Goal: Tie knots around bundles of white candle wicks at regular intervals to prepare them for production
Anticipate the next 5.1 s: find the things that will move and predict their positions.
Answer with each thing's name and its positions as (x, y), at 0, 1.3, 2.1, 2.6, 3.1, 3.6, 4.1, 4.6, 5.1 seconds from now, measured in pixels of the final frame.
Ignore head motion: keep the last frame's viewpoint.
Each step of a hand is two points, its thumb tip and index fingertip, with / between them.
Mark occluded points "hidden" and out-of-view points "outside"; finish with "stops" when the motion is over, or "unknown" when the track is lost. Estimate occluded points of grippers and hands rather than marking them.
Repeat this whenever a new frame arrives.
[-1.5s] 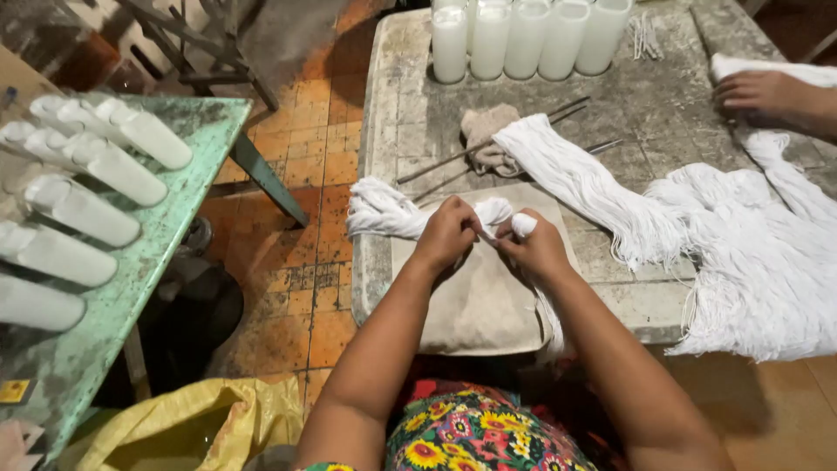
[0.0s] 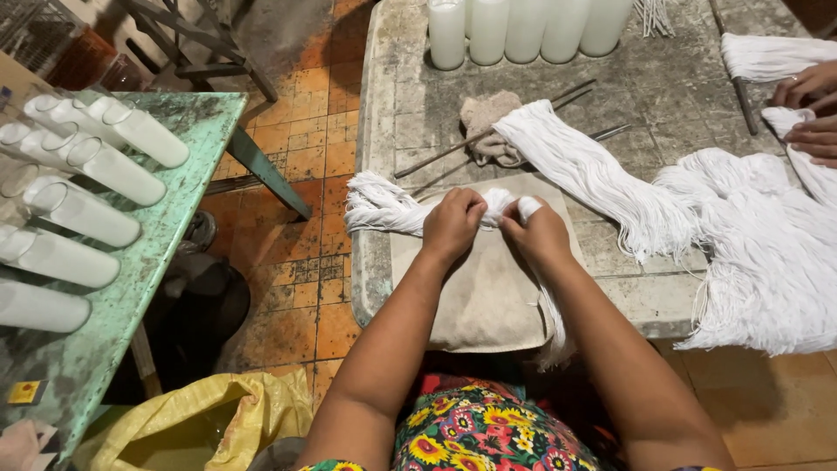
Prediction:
long white wick bundle: (549, 307) hidden (643, 312) (630, 317) (667, 320) (680, 304) (690, 288) (695, 329) (580, 283)
single white wick strand: hidden hidden hidden (547, 257) (556, 278) (560, 277) (527, 289) (561, 270) (493, 303)
left hand: (485, 205)/(481, 204) (500, 215)/(495, 201) (561, 270)/(555, 228) (464, 260)/(467, 275) (402, 255)/(403, 252) (469, 259)/(464, 260) (425, 283)/(422, 283) (408, 280)/(405, 279) (502, 265)/(512, 237)

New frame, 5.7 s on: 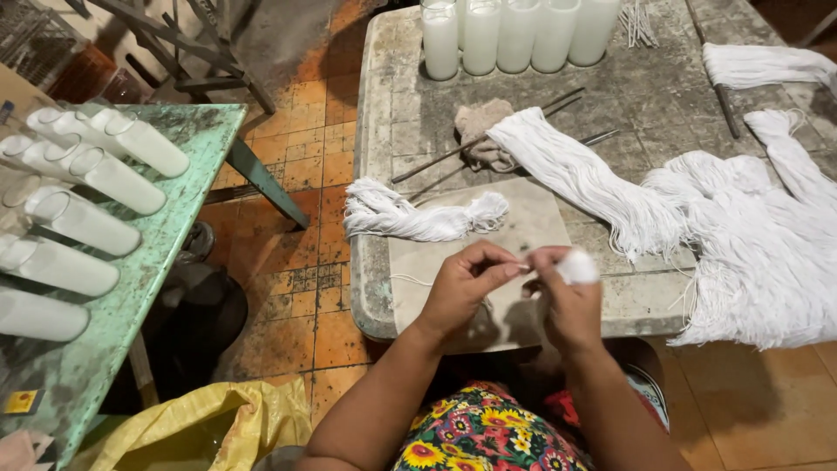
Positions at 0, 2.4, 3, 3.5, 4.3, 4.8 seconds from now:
long white wick bundle: (573, 272) (664, 189) (581, 250) (785, 253) (631, 287) (628, 296)
single white wick strand: hidden hidden hidden hidden (524, 253) (509, 264)
left hand: (520, 272)/(519, 262) (491, 207)/(495, 205) (488, 203)/(489, 199) (480, 201)/(486, 195) (441, 256)/(438, 261) (404, 242)/(404, 240)
right hand: (535, 262)/(532, 257) (636, 185)/(634, 168) (519, 200)/(520, 197) outside (612, 234)/(612, 235) (625, 233)/(618, 238)

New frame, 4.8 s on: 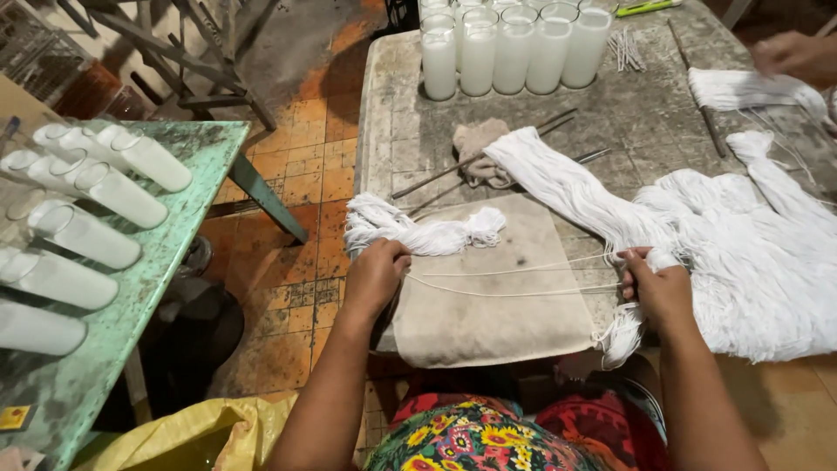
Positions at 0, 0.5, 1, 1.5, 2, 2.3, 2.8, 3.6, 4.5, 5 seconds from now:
long white wick bundle: (630, 314) (630, 315) (626, 318) (679, 310) (563, 289) (577, 293) (532, 339) (572, 318) (581, 333) (645, 258)
single white wick strand: (513, 281) (520, 277) (514, 279) (537, 259) (456, 282) (455, 280) (457, 283) (448, 292) (463, 298) hidden
left hand: (409, 259)/(408, 257) (423, 272)/(418, 273) (410, 277)/(405, 274) (410, 272)/(407, 269) (536, 283)/(543, 255) (524, 288)/(525, 286) (544, 304)/(543, 303) (542, 287)/(540, 284) (569, 307)/(571, 296) (487, 224)/(485, 220)
right hand: (626, 251)/(619, 256) (624, 250)/(621, 255) (609, 259)/(610, 262) (691, 253)/(679, 252) (533, 286)/(543, 278) (539, 282)/(538, 283) (520, 291)/(512, 288) (549, 286)/(551, 283) (668, 251)/(662, 234) (591, 200)/(584, 203)

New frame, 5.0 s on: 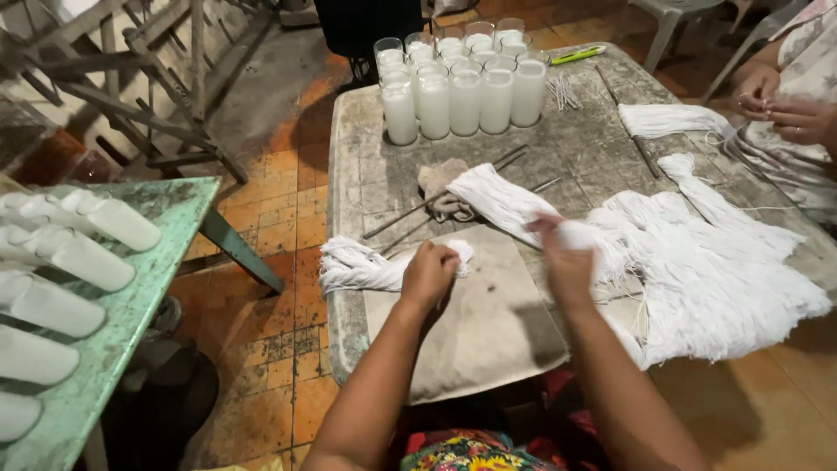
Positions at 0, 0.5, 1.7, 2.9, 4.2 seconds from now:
long white wick bundle: (595, 275) (562, 309) (674, 252) (631, 336) (605, 292)
single white wick strand: hidden hidden hidden (508, 309) (459, 329)
left hand: (456, 257)/(454, 254) (455, 261)/(454, 259) (469, 257)/(476, 245) (418, 309)/(413, 307) (407, 299)/(412, 293)
right hand: (542, 226)/(537, 230) (467, 265)/(465, 258) (635, 261)/(624, 251) (606, 286)/(606, 290) (558, 290)/(561, 266)

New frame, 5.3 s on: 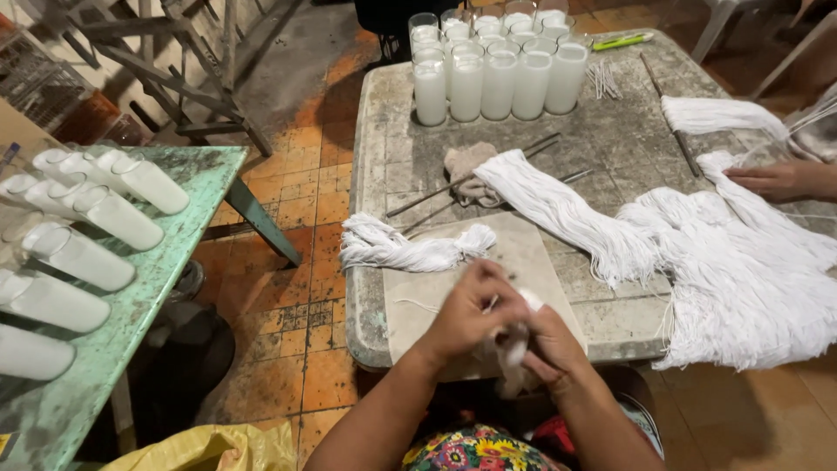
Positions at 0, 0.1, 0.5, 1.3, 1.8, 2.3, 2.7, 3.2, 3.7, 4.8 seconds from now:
long white wick bundle: (517, 343) (527, 333) (534, 336) (534, 331) (560, 335) (674, 241) (592, 301) (602, 303) (728, 260) (657, 326)
single white wick strand: (425, 305) (420, 302) (422, 303) (528, 293) (444, 316) (559, 297) hidden hidden hidden hidden
single white wick strand: hidden hidden hidden hidden hidden hidden hidden hidden (671, 246) (537, 307)
left hand: (523, 310)/(520, 306) (505, 285)/(502, 279) (510, 294)/(509, 291) (521, 297)/(519, 289) (544, 321)/(550, 315) (482, 251)/(481, 245) (481, 250)/(479, 248) (475, 232)/(470, 219) (469, 230)/(468, 216) (396, 288)/(396, 288)
right hand: (503, 308)/(490, 308) (514, 293)/(511, 293) (521, 289)/(520, 291) (561, 285)/(553, 295) (584, 299)/(600, 235) (620, 211)/(650, 197) (491, 254)/(490, 246) (493, 261)/(496, 255) (828, 201)/(821, 195) (640, 278)/(640, 283)

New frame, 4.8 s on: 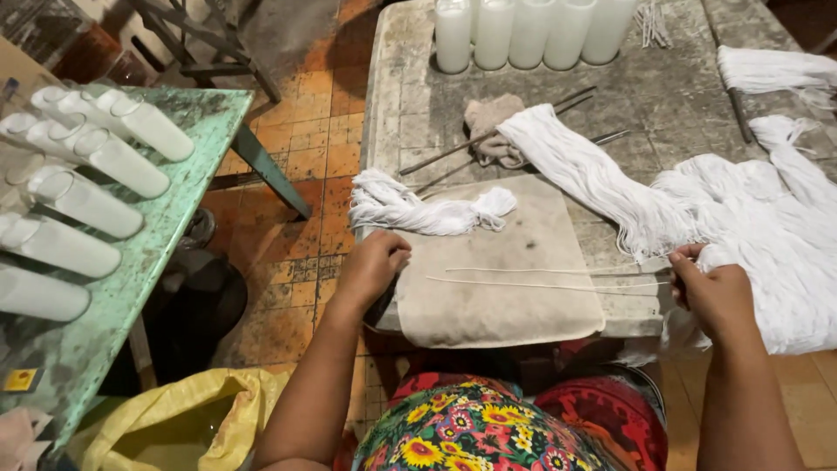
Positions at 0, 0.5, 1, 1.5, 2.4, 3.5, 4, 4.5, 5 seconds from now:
long white wick bundle: (687, 307) (678, 314) (681, 309) (681, 272) (546, 322) (557, 311) (544, 311) (726, 269) (607, 260)
single white wick strand: (556, 279) (542, 279) (538, 283) (496, 273) (473, 252) (538, 265) (535, 279) hidden hidden
left hand: (408, 254)/(408, 253) (436, 267)/(434, 270) (426, 276)/(422, 274) (418, 243)/(417, 211) (550, 303)/(556, 290) (534, 267)/(534, 262) (545, 269)/(551, 260) (498, 229)/(503, 239) (486, 210)/(486, 207)
right hand: (674, 255)/(674, 260) (666, 252)/(663, 255) (698, 243)/(694, 230) (627, 252)/(643, 215) (537, 282)/(518, 281) (546, 267)/(547, 274) (506, 344)/(504, 325) (793, 267)/outside (509, 213)/(509, 210)

